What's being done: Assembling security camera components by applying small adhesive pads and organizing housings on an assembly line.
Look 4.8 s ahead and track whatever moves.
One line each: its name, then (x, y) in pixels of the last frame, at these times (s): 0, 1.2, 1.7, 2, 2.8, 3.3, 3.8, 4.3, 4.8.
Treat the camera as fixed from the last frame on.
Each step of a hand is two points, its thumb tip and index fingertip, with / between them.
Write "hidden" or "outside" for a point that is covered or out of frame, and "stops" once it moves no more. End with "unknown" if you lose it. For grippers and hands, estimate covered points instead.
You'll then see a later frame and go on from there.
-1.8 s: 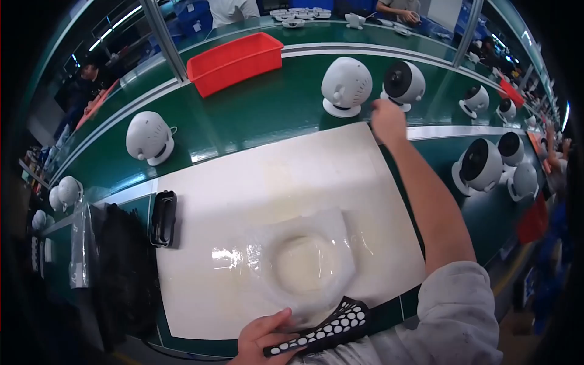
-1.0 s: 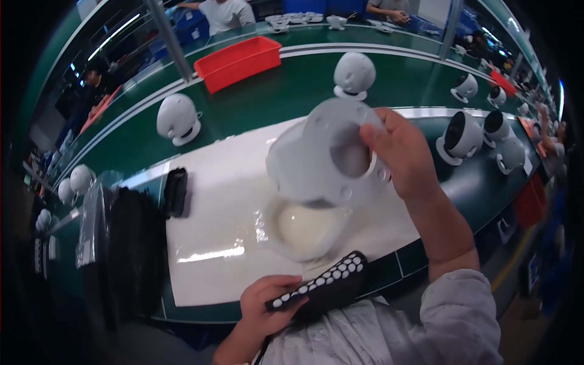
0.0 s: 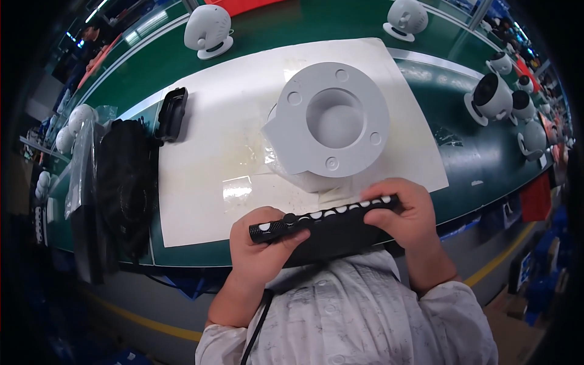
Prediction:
black adhesive pad sheet: (328, 226) (339, 218) (356, 216) (359, 218) (358, 222) (362, 216) (360, 213) (337, 227) (350, 216)
left hand: (305, 232)/(289, 229) (310, 226)/(304, 214) (326, 233)/(329, 223) (329, 235)/(333, 224) (334, 237)/(340, 227) (331, 234)/(336, 221) (330, 231)/(333, 218) (326, 228)/(330, 214) (323, 233)/(332, 215)
right hand: (364, 215)/(366, 199) (381, 89)/outside (371, 110)/(351, 62) (355, 97)/outside (358, 141)/(322, 93) (390, 148)/(391, 141) (397, 157)/(398, 144) (353, 227)/(357, 218) (369, 206)/(371, 202)

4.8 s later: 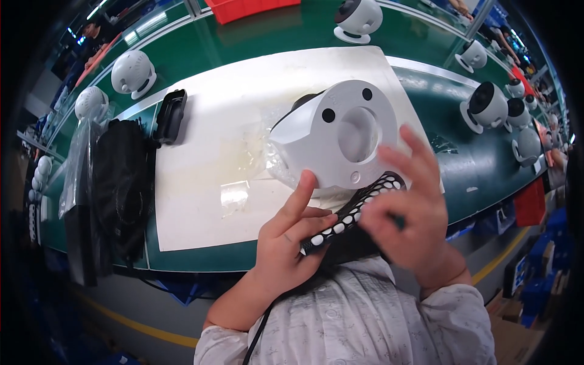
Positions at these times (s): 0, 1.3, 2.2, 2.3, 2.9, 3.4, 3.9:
black adhesive pad sheet: (349, 221) (330, 224) (331, 224) (328, 224) (323, 231) (328, 235) (324, 242)
white camera housing: (336, 135) (334, 2) (355, 4) stops
white camera housing: (358, 18) (358, 18) (407, 34) (385, 40) (328, 138) stops
left hand: (322, 237)/(332, 219) (300, 250)/(300, 230) (305, 247)/(300, 230) (303, 244)/(295, 229) (300, 248)/(292, 239) (305, 244)/(295, 234) (313, 250)/(310, 236)
right hand: (369, 211)/(371, 206) (325, 34)/(323, 26) (396, 41)/(402, 35) (394, 39)/(400, 36) (407, 185)/(392, 143) (359, 230)/(379, 182) (350, 244)/(351, 235)

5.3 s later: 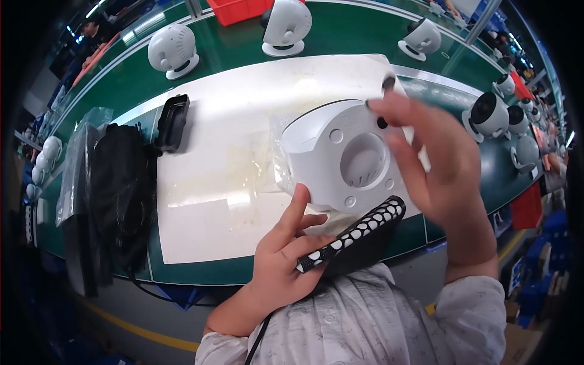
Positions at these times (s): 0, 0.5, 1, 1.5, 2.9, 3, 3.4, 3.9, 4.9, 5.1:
white camera housing: (339, 155) (332, 157) (330, 159) (335, 163) (347, 159) (348, 159) (347, 156) (367, 17) (440, 41) (440, 41)
white camera housing: (287, 26) (287, 26) (287, 26) (287, 26) (287, 26) (287, 26) (287, 26) (287, 26) (416, 61) (380, 120)
right hand: (395, 140)/(385, 101) (357, 143)/(351, 68) (376, 143)/(354, 103) (377, 195)/(384, 191) (396, 186)/(400, 183) (398, 187)/(401, 184) (406, 197)/(417, 155) (367, 54)/(365, 43) (421, 63)/(424, 60) (406, 96)/(389, 95)

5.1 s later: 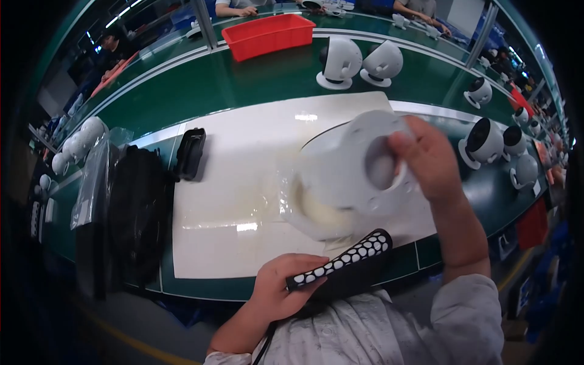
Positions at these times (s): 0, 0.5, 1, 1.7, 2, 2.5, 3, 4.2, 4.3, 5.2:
black adhesive pad sheet: (345, 265) (336, 266) (333, 270) (333, 269) (334, 266) (356, 262) (359, 261) (344, 263) (344, 265) (324, 278)
white camera housing: (358, 166) (337, 180) (337, 180) (337, 180) (337, 180) (337, 185) (335, 190) (335, 190) (336, 189) (315, 208)
white camera housing: (339, 61) (339, 61) (339, 61) (339, 61) (339, 61) (339, 61) (339, 61) (339, 61) (339, 61) (445, 81)
left hand: (321, 279)/(323, 262) (316, 280)/(309, 264) (315, 275)/(302, 275) (316, 276)/(305, 275) (314, 277)/(304, 273) (321, 274)/(328, 266) (326, 277)/(332, 264) (325, 275)/(329, 262) (326, 276)/(331, 260) (298, 281)/(289, 281)
right hand: (392, 137)/(378, 137) (365, 272)/(370, 235) (369, 259)/(376, 230) (370, 259)/(376, 255) (367, 283)/(366, 281) (374, 146)/(377, 77) (343, 168)/(333, 94) (364, 255)/(360, 220) (360, 273)/(358, 222) (429, 99)/(432, 96)

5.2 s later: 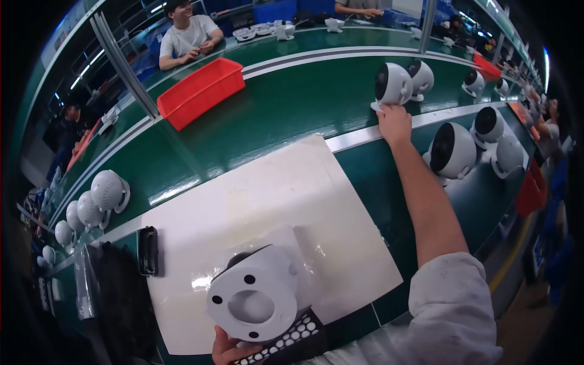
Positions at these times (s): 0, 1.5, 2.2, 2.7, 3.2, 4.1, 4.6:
black adhesive pad sheet: (287, 341) (290, 335) (274, 341) (225, 344) (222, 342) (271, 347) (272, 349)
white camera housing: (253, 294) (247, 299) (231, 308) (216, 125) (299, 135) stops
white camera housing: (392, 87) (396, 144) stops
white camera housing: (109, 190) (109, 190) (109, 190) (109, 190) (170, 135) (254, 285) (254, 285)
left hand: (263, 347)/(254, 348) (275, 341)/(266, 339) (262, 349)/(250, 347) (218, 355)/(203, 351) (215, 353)/(206, 347) (257, 356)/(249, 349) (258, 353)/(246, 350)
right hand: (380, 114)/(383, 108) (309, 299)/(311, 294) (287, 292)/(286, 270) (264, 125)/(264, 125) (173, 179)/(172, 170) (321, 333)/(301, 295) (304, 339)/(306, 321)

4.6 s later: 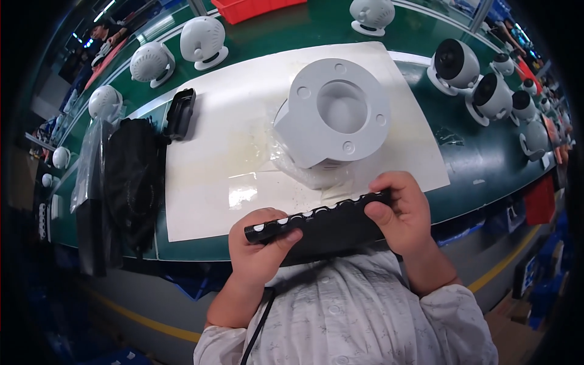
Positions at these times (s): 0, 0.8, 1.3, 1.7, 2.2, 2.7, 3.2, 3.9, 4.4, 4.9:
black adhesive pad sheet: (321, 224) (332, 235) (365, 207) (369, 212) (364, 212) (365, 204) (362, 200) (355, 205) (356, 203) (360, 202)
white camera housing: (331, 117) (331, 117) (337, 126) (331, 132) (331, 136) (337, 127) stops
left hand: (299, 233)/(285, 226) (321, 239)/(315, 230) (324, 228)/(337, 213) (336, 236)/(340, 222) (327, 233)/(338, 216) (328, 228)/(337, 211) (329, 224)/(333, 205) (328, 222)/(326, 206) stops
right hand: (366, 211)/(371, 187) (362, 245)/(365, 243) (361, 71)/(354, 5) (378, 111)/(351, 88) (342, 117)/(323, 54) (405, 122)/(403, 115) (400, 167)/(402, 131) (378, 169)/(390, 162) (372, 161)/(375, 155) (384, 164)/(384, 133)

